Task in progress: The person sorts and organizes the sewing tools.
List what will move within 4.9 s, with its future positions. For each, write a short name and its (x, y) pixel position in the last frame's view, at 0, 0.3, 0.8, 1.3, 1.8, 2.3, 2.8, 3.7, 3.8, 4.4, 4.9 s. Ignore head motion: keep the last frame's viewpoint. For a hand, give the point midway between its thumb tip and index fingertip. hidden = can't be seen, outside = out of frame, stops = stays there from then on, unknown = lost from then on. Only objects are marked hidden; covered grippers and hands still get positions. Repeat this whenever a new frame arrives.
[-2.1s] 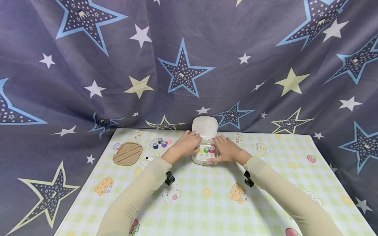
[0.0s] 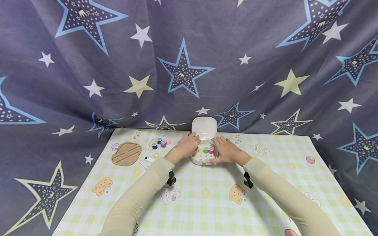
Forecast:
left hand: (194, 145) (193, 145) (193, 145) (193, 146) (193, 147) (193, 146) (192, 143) (170, 136) (168, 136) (165, 138) (165, 139)

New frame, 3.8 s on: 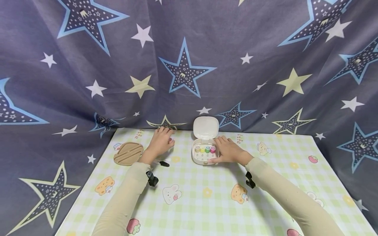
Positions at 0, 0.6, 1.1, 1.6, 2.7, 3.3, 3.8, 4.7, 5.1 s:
light pink thread spool: (171, 141) (170, 140) (170, 140) (170, 140) (172, 139) (187, 137) (203, 141) (211, 148) (212, 150)
left hand: (170, 136) (167, 138) (166, 139) (166, 139) (168, 138) (183, 136) (199, 141) (208, 150) (209, 150)

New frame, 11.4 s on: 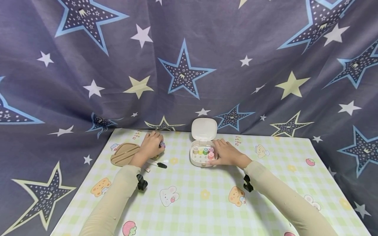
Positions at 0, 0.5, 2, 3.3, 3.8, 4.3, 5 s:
purple thread spool: (162, 145) (162, 146) (176, 146) (204, 148) (205, 150) stops
left hand: (158, 144) (159, 146) (172, 144) (199, 147) (199, 150) (199, 152) (201, 153)

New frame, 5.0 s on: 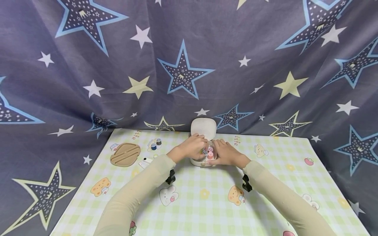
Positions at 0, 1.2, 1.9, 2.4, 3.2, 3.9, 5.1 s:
left hand: (200, 153) (202, 154) (202, 154) (193, 142) (156, 141) (149, 145) (149, 145)

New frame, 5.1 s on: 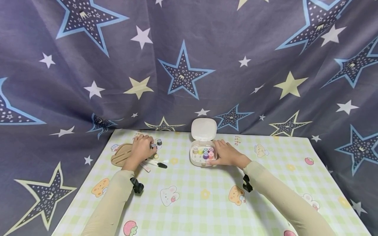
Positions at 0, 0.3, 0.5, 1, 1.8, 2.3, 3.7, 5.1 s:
blue thread spool: (154, 146) (153, 146) (153, 146) (153, 146) (153, 146) (153, 146) (180, 143) (199, 152)
left hand: (150, 145) (150, 145) (150, 145) (150, 145) (150, 145) (150, 145) (176, 141) (195, 151)

